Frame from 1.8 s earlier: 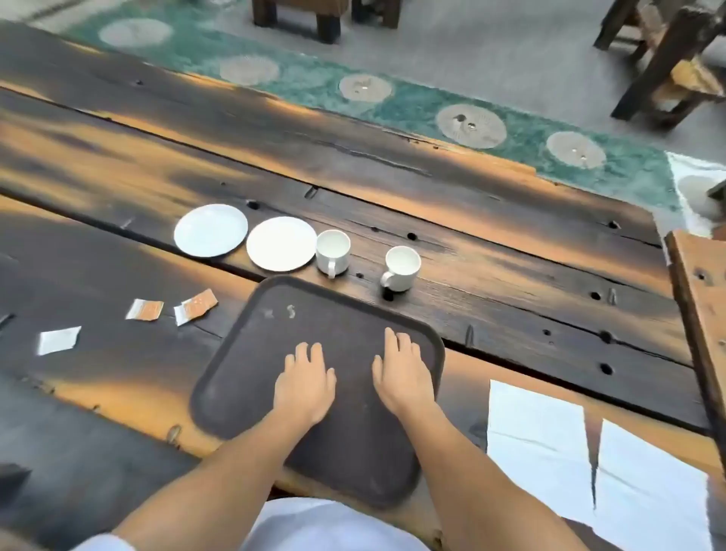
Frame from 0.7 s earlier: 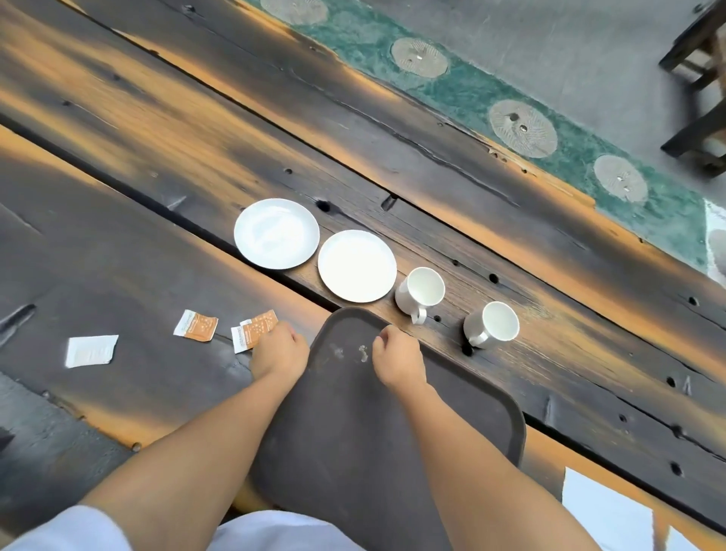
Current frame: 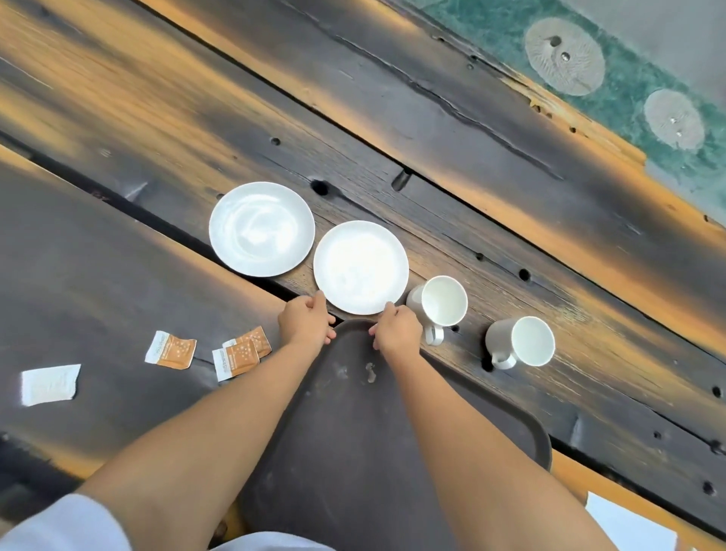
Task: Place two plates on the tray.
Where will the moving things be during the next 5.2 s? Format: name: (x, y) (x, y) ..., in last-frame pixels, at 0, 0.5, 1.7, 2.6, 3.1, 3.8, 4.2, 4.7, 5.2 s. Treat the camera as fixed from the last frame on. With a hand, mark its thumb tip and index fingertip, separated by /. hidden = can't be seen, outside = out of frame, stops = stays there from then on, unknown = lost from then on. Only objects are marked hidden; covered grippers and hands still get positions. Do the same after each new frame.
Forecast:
white plate: (361, 267) (362, 265) (358, 283) (441, 433) (492, 456) (490, 457) (488, 454) (494, 460) (499, 457)
left hand: (315, 291)/(325, 314) (330, 286)/(334, 305) (319, 307)/(328, 320) (397, 454)/(399, 468) (452, 477)/(454, 486) (455, 477)/(460, 494) (456, 476)/(459, 494) (467, 473)/(459, 496) (381, 430)/(377, 453)
right hand: (388, 304)/(375, 320) (390, 299)/(378, 316) (390, 324)/(389, 333) (467, 486)/(472, 510) (513, 507)/(525, 527) (514, 502)/(524, 520) (507, 498)/(505, 516) (533, 507)/(505, 525) (458, 486)/(442, 504)

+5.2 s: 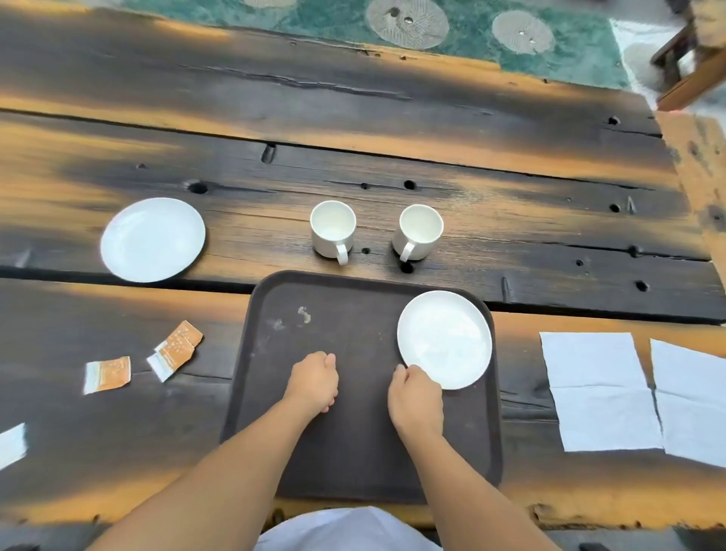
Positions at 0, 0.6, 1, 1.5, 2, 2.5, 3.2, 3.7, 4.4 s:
white plate: (153, 240) (153, 240) (153, 240) (153, 240) (154, 238) (158, 245) (236, 280) (312, 310) (337, 319)
left hand: (325, 356)/(330, 376) (156, 329)/(170, 350) (128, 305)/(154, 326) (106, 271)/(140, 295) (109, 257)/(143, 292) (116, 268)/(138, 288) (183, 296)/(199, 315) (265, 317)/(272, 341) (294, 324)/(298, 347)
right hand: (404, 366)/(400, 389) (243, 318)/(249, 339) (210, 287)/(215, 309) (194, 261)/(202, 285) (194, 258)/(198, 285) (201, 266)/(203, 284) (271, 321)/(274, 322) (336, 364)/(331, 361) (364, 378)/(362, 384)

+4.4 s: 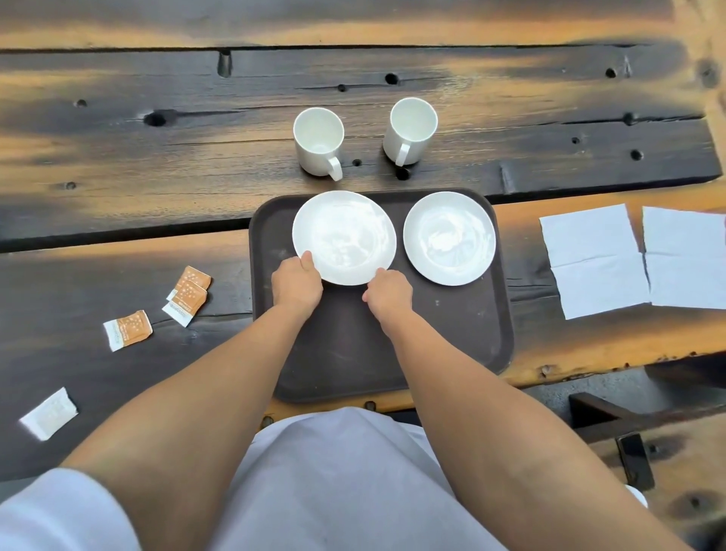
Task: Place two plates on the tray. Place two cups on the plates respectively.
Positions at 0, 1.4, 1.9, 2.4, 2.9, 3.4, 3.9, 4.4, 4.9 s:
left hand: (302, 249)/(310, 272) (317, 282)/(328, 297) (321, 294)/(331, 302) (309, 303)/(316, 319) (348, 314)/(351, 329) (420, 292)/(417, 310) (510, 276)/(510, 294) (456, 246)/(456, 263) (374, 161)/(376, 173)
right hand: (380, 288)/(380, 293) (391, 291)/(387, 294) (398, 281)/(391, 287) (368, 295)/(371, 308) (413, 332)/(407, 351) (478, 317)/(476, 331) (560, 291)/(557, 302) (516, 253)/(517, 264) (459, 168)/(466, 172)

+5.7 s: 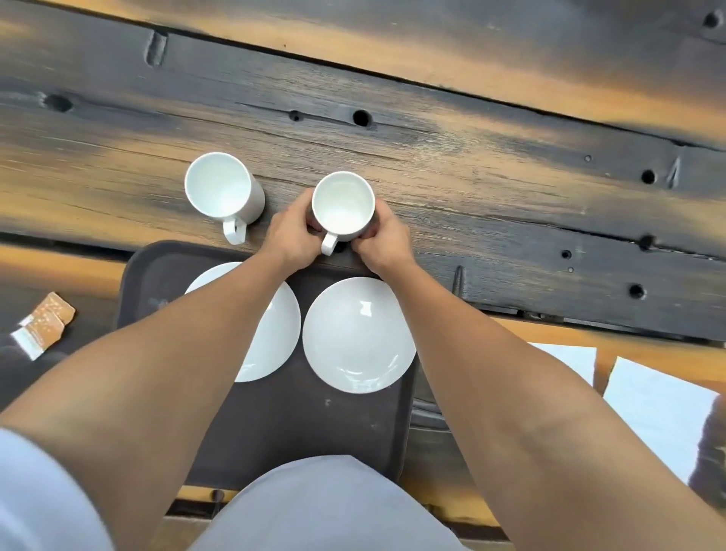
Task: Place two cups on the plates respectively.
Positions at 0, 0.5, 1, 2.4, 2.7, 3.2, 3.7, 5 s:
white mug: (344, 209) (347, 242) (357, 317) (362, 337) stops
left hand: (328, 237)/(329, 195) (328, 264)/(342, 215) (329, 329)/(352, 284) (322, 347)/(337, 306) (307, 394)/(304, 373) (261, 458)/(267, 460) (174, 338)/(184, 341) (208, 222)/(196, 170)
right hand: (358, 243)/(357, 204) (345, 272)/(355, 227) (361, 344)/(376, 301) (361, 371)/(380, 341) (367, 414)/(368, 422) (302, 454)/(307, 453) (243, 361)/(242, 362) (247, 232)/(264, 203)

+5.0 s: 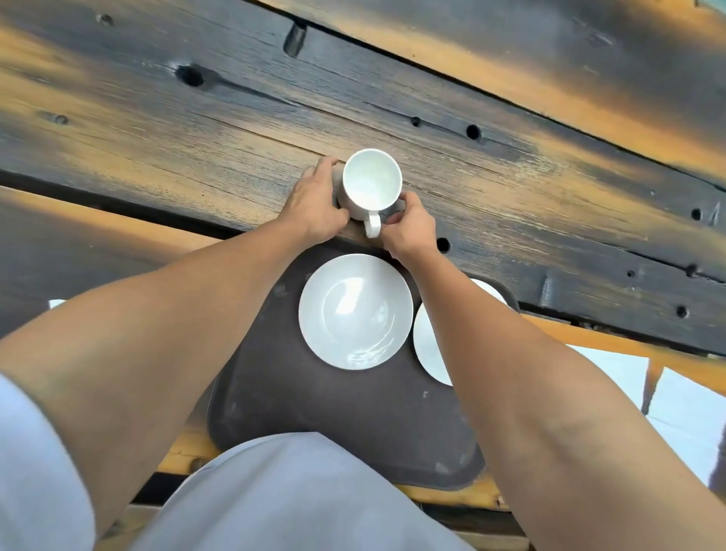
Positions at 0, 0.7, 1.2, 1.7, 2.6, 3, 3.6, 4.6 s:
white mug: (370, 187) (369, 194) (383, 243) (382, 298) (376, 304) (371, 311) stops
left hand: (342, 214)/(333, 163) (358, 218)/(358, 167) (356, 269)/(369, 210) (355, 319)/(370, 262) (348, 326)/(360, 276) (343, 332)/(351, 289) (333, 375)/(340, 345) (234, 457)/(247, 461)
right hand: (373, 227)/(386, 200) (353, 219)/(378, 190) (381, 272)/(390, 242) (375, 331)/(386, 301) (381, 339)/(388, 307) (380, 349)/(386, 319) (396, 400)/(398, 360) (303, 461)/(297, 454)

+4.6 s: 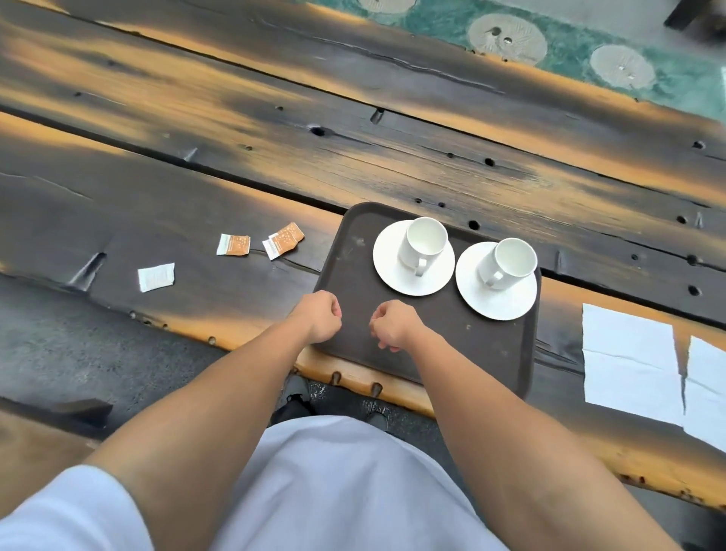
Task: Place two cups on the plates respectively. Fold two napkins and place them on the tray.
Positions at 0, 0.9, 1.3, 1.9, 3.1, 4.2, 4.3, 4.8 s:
white paper napkin: (632, 362) (632, 362) (632, 362) (616, 361) (628, 354) (640, 380) (639, 381) (624, 379)
left hand: (329, 317)/(338, 321) (639, 406)/(647, 416) (618, 371)/(620, 378) (593, 311)/(582, 302) (601, 304)/(601, 296) (610, 354)/(620, 359) (608, 359)/(616, 362) (594, 375)/(598, 379)
right hand: (378, 325)/(371, 329) (683, 443)/(669, 446) (704, 403)/(686, 397) (687, 338)/(676, 328) (710, 341)/(689, 327) outside/(708, 390) outside/(706, 394) (704, 418)/(686, 411)

